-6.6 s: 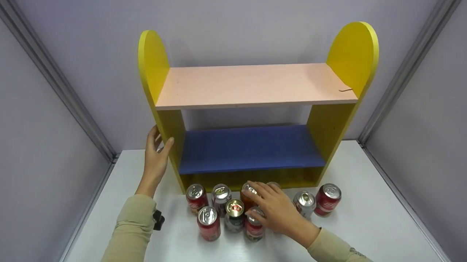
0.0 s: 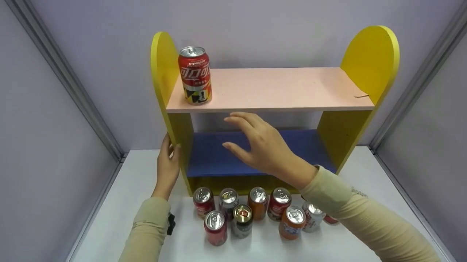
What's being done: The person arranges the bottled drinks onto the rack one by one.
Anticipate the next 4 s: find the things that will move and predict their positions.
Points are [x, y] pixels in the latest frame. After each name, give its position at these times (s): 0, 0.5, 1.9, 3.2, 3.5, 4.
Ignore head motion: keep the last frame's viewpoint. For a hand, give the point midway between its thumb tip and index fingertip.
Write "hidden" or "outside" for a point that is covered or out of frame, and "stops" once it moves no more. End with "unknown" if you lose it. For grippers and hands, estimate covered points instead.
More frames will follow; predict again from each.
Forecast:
orange Fanta can: [292, 223] [292, 223] [292, 223] [290, 225] [289, 218] [283, 188]

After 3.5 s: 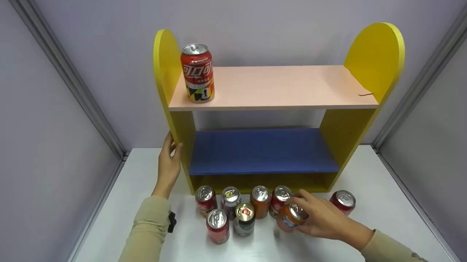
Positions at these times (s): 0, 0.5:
orange Fanta can: [291, 217] [286, 186]
right hand: [290, 214] [285, 185]

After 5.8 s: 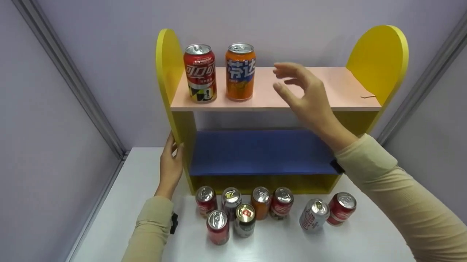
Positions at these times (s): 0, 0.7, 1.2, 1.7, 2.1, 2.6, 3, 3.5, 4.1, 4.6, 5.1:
white Coca-Cola can: [314, 215] [314, 215] [314, 215] [314, 215] [314, 215] [313, 216] [312, 216] [313, 215] [316, 199] [313, 182] [309, 150]

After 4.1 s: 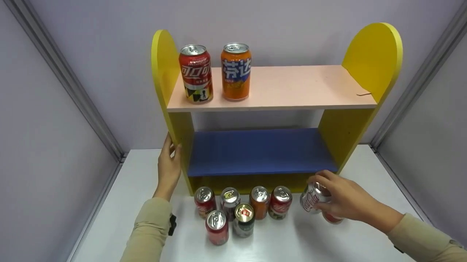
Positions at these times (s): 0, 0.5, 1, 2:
white Coca-Cola can: [314, 197] [310, 180] [305, 149] [292, 85]
right hand: [311, 194] [306, 177] [300, 142] [284, 74]

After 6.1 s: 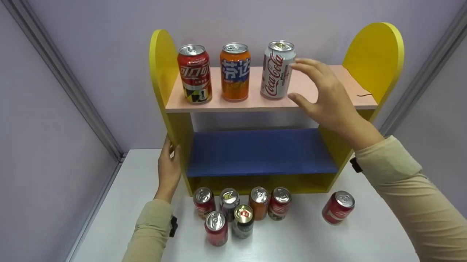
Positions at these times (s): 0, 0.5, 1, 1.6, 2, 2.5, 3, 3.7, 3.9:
red Coca-Cola can with patterned base: [279, 203] [279, 203] [279, 203] [279, 203] [278, 205] [277, 204] [277, 205] [288, 203] [292, 197]

